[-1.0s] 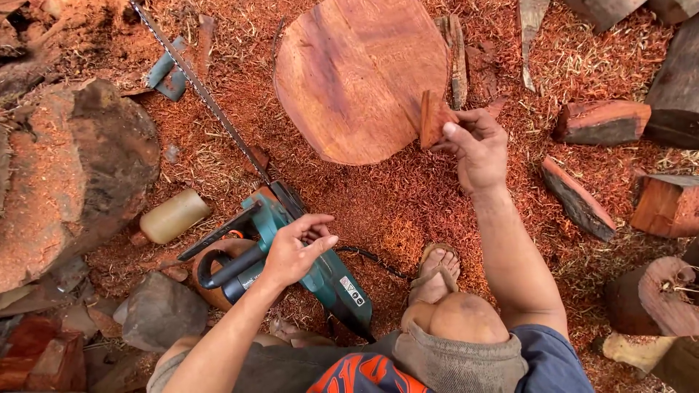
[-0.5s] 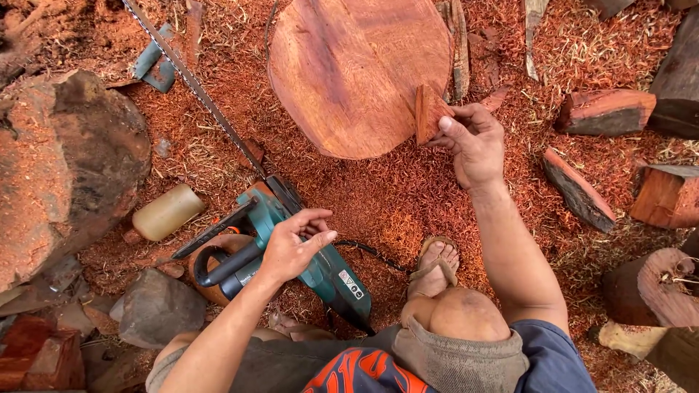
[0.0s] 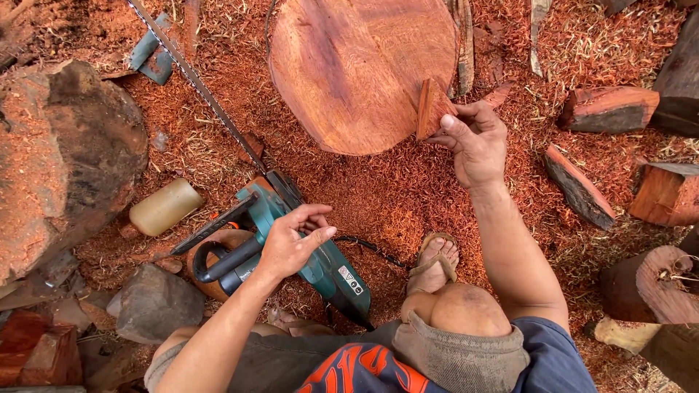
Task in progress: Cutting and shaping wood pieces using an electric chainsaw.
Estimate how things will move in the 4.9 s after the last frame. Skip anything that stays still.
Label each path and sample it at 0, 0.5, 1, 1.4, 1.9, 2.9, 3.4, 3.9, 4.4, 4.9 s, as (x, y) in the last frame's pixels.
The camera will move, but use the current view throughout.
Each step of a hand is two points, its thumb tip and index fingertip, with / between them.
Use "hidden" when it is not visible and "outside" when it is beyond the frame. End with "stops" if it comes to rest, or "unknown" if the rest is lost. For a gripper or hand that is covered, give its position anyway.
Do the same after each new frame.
small reddish wood wedge: (434, 109) (435, 111) (407, 160) (365, 216) (376, 208) (471, 65) (470, 100) (455, 95) (449, 99) (455, 100)
left hand: (334, 231)/(331, 211) (334, 231)/(331, 211) (338, 220)/(336, 199) (347, 243)/(337, 205) (345, 212)/(350, 223) (296, 5)/(291, 1) (467, 119)/(467, 66) (434, 117)/(449, 62) (427, 118)/(433, 71) (299, 261)/(274, 250)
right hand: (448, 118)/(454, 110) (448, 120)/(456, 114) (416, 183)/(413, 143) (365, 241)/(371, 195) (390, 193)/(377, 182) (493, 47)/(490, 50) (496, 95)/(482, 96) (489, 110)/(484, 95) (471, 124)/(472, 92) (452, 124)/(471, 90)

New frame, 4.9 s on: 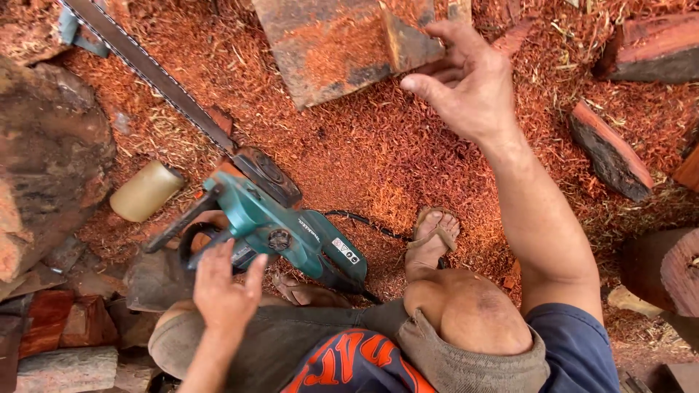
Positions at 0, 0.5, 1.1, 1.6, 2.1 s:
small reddish wood wedge: (410, 43) (480, 17) (448, 40) (452, 33) (467, 28)
left hand: (260, 252)/(232, 244) (256, 241)/(225, 227) (251, 237)/(223, 224) (253, 236)/(223, 222) (252, 208)/(237, 229)
right hand: (408, 77)/(431, 25) (475, 38)/(484, 14) (444, 66)/(457, 39) (443, 61)/(461, 25) (450, 74)/(481, 10)

